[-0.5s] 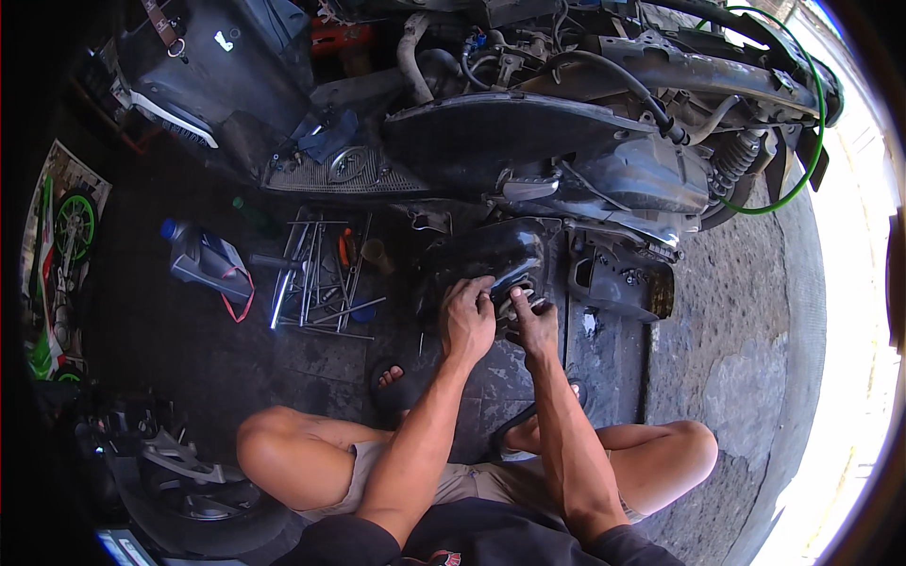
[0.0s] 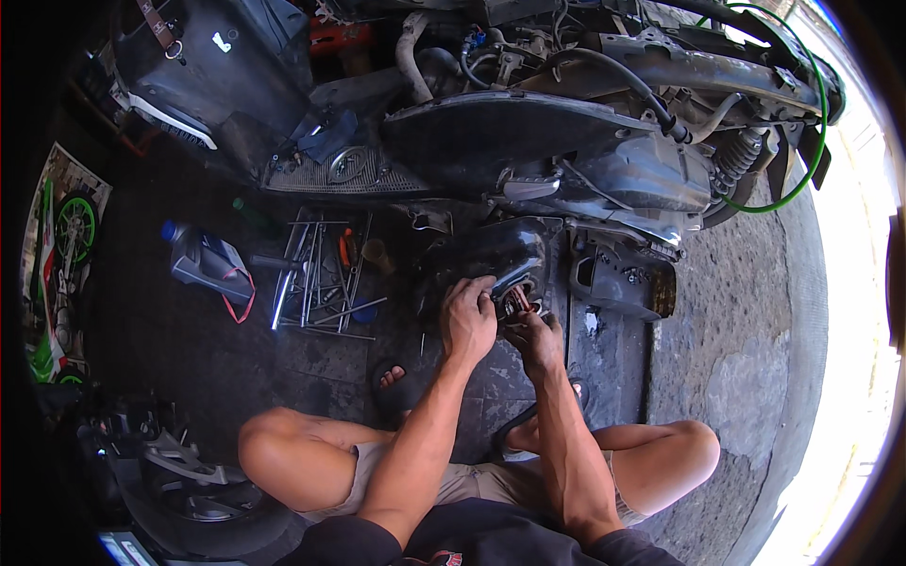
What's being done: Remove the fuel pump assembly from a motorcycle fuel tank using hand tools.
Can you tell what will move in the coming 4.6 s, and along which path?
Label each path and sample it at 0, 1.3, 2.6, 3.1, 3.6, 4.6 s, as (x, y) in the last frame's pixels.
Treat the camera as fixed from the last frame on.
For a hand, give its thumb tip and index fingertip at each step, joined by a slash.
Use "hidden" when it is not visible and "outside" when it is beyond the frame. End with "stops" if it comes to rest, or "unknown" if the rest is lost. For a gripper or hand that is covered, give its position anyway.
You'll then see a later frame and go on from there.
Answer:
right hand: (524, 314)/(526, 306) (534, 328)/(534, 308) (529, 334)/(523, 311) (528, 334)/(516, 314) (530, 338)/(514, 316) (504, 317)/(527, 302)

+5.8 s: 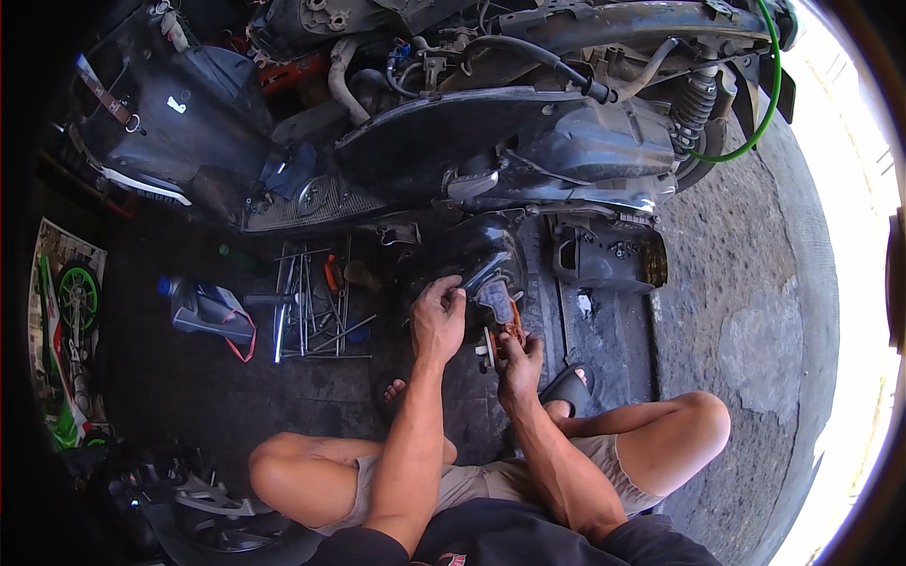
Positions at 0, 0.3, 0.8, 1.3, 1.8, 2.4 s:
orange and white fuel pump assembly: (503, 325) (509, 337) (530, 346) (537, 318) (570, 389) (760, 391)
left hand: (457, 290)/(456, 278) (460, 288)/(458, 277) (453, 293)/(456, 284) (491, 446)/(487, 443) (514, 520)/(509, 516) (527, 392)/(518, 386)
right hand: (506, 336)/(514, 329) (526, 343)/(514, 331) (552, 351)/(527, 344) (556, 327)/(522, 316) (583, 395)/(549, 370) (772, 422)/(746, 373)

